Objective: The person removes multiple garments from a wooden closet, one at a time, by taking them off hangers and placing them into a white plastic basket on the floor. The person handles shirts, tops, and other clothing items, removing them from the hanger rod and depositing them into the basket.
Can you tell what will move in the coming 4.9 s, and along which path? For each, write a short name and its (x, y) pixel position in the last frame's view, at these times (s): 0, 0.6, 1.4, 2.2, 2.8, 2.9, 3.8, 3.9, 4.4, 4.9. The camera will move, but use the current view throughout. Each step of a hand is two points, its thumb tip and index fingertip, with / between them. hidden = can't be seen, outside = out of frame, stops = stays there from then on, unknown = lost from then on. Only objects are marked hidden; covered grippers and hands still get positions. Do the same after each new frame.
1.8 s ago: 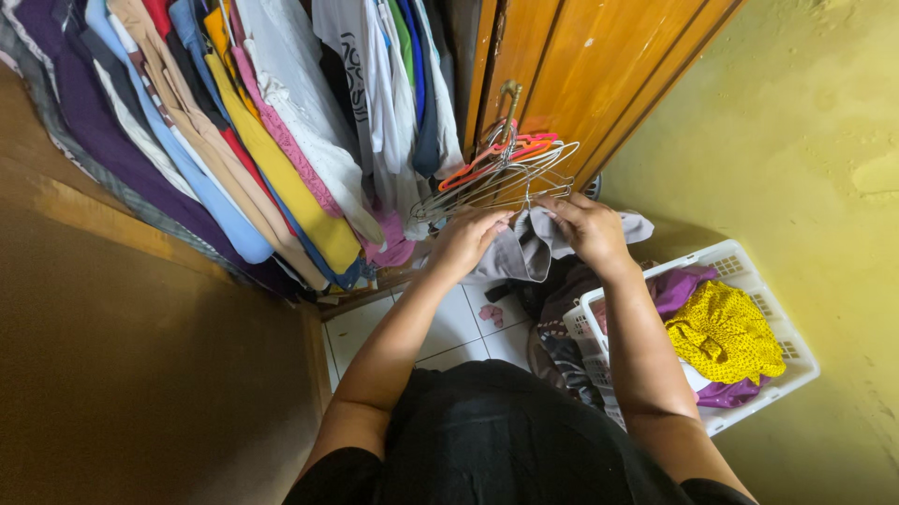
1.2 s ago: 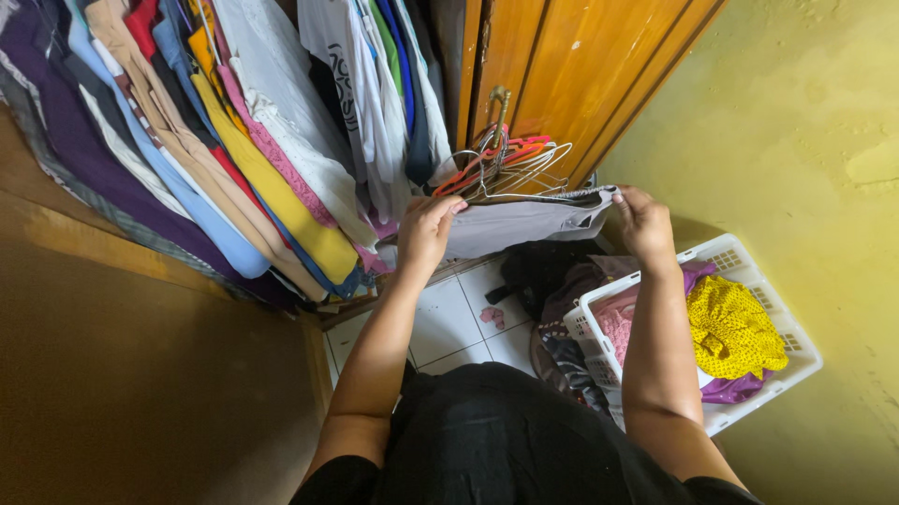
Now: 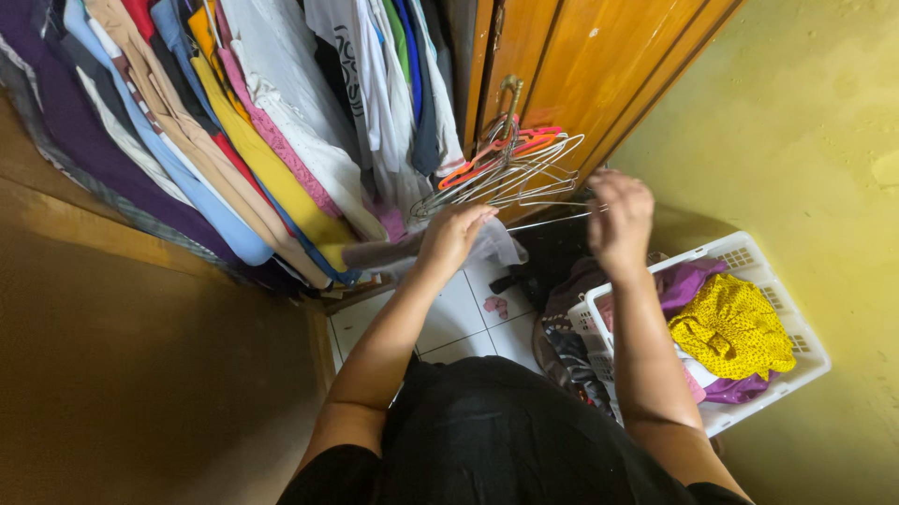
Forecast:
gray garment: (457, 248) (456, 254) (439, 274) (637, 294) (682, 352) (678, 353) (663, 319) stops
thin metal wire hanger: (548, 215) (526, 217) (500, 192) (520, 189) (520, 189) (520, 189) (520, 189) (520, 189) (520, 189) hidden
left hand: (490, 215)/(494, 208) (444, 223)/(445, 214) (452, 248)/(458, 238) (634, 253)/(650, 254) (651, 322)/(659, 309) (640, 341)/(659, 318) (609, 333)/(631, 302) (605, 319)/(624, 284) (442, 230)/(435, 186) (277, 143)/(247, 99)
right hand: (595, 203)/(598, 182) (560, 173)/(554, 177) (512, 164)/(521, 141) (639, 279)/(649, 237) (698, 397)/(710, 381) (683, 369)/(704, 350) (628, 329)/(643, 309) (621, 309)/(635, 286) (445, 217)/(440, 188) (243, 65)/(238, 39)

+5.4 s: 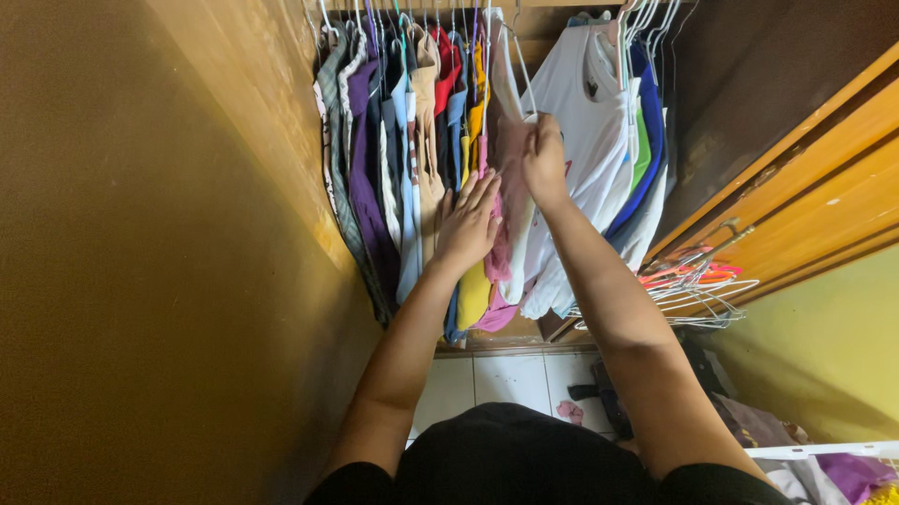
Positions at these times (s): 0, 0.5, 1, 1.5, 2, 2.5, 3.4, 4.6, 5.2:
white blouse: (517, 175) (549, 207) (590, 324) (649, 424) (644, 425) (666, 422) (600, 378) (602, 407) (718, 443)
white wire hanger: (521, 77) (574, 137) (623, 271) (668, 345) (686, 361) (748, 387) (756, 369) (697, 334) (697, 334)
left hand: (497, 219)/(495, 177) (498, 214)/(503, 176) (549, 230)/(545, 198) (619, 343)/(615, 332) (627, 364)/(624, 350) (678, 380)/(672, 371) (588, 318)/(583, 315) (645, 381)/(643, 370) (748, 401)/(750, 379)
right hand: (536, 131)/(535, 120) (595, 206)/(581, 204) (692, 347)/(673, 348) (754, 382)/(751, 373) (814, 399)/(797, 394) (762, 419)/(773, 410) (785, 354)/(815, 328) (628, 400)/(611, 362) (733, 407)/(743, 371)

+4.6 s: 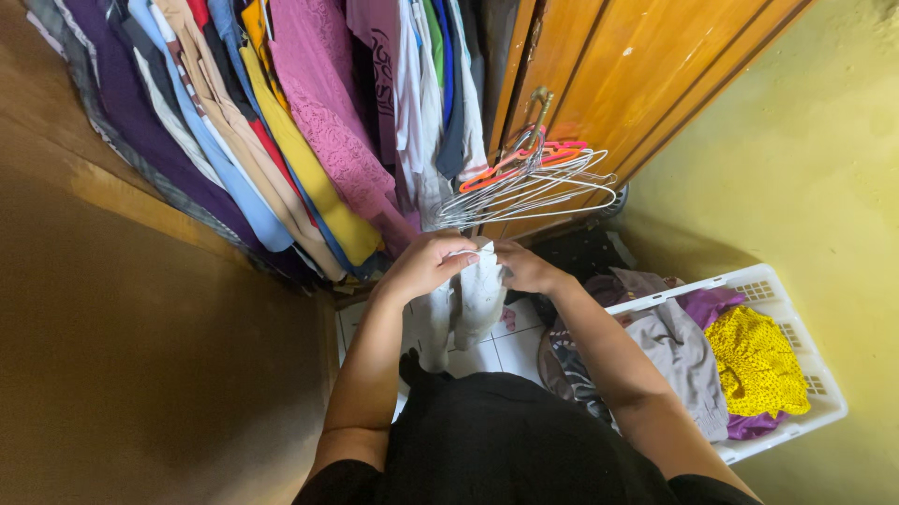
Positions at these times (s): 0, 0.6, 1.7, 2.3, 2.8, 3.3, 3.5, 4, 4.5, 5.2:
white blouse: (464, 295) (555, 294) (713, 286) outside (790, 369) (776, 359) stops
pink lace top: (334, 133) (334, 133) (334, 133) (334, 133) (334, 133) (334, 133) (334, 133) (334, 133) (334, 133) (356, 112)
left hand: (475, 258)/(475, 249) (570, 248)/(570, 227) (667, 228)/(679, 202) (832, 316)/(869, 255) (700, 334)/(714, 308) (665, 367)/(679, 335) (670, 365)/(690, 332) (645, 294)/(663, 256) (427, 194)/(408, 152) (324, 117)/(330, 76)
right hand: (502, 280)/(478, 251) (566, 257)/(567, 222) (811, 387)/(845, 348) (846, 318)/(898, 297) (765, 377)/(820, 334) (693, 371)/(722, 355) (711, 369)/(733, 356) (650, 292)/(669, 268) (449, 190)/(443, 158) outside

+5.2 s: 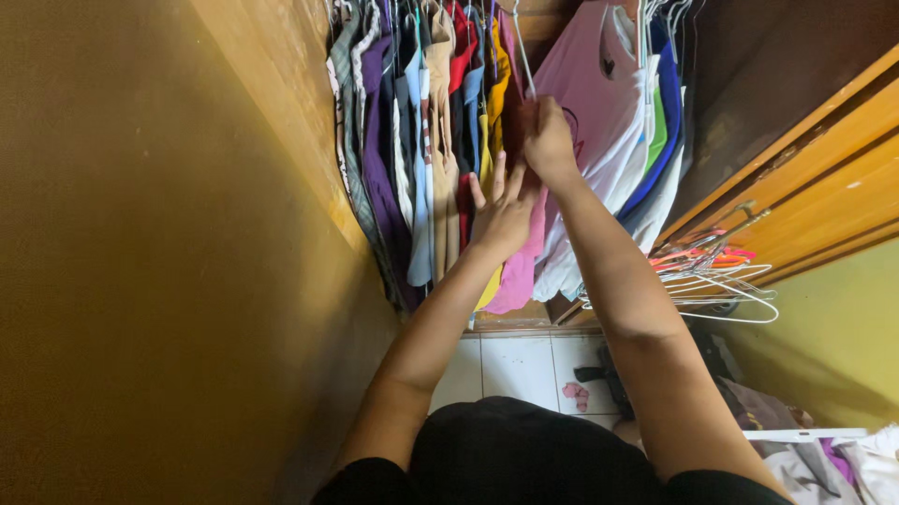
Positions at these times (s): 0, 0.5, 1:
pink lace top: (520, 196) (554, 175) (607, 323)
white wire hanger: (520, 56) (592, 69) (624, 228)
left hand: (523, 209)/(541, 177) (527, 224)/(542, 215) (540, 217)/(529, 180)
right hand: (532, 111)/(533, 100) (608, 143)/(599, 146) (706, 318)/(691, 307)

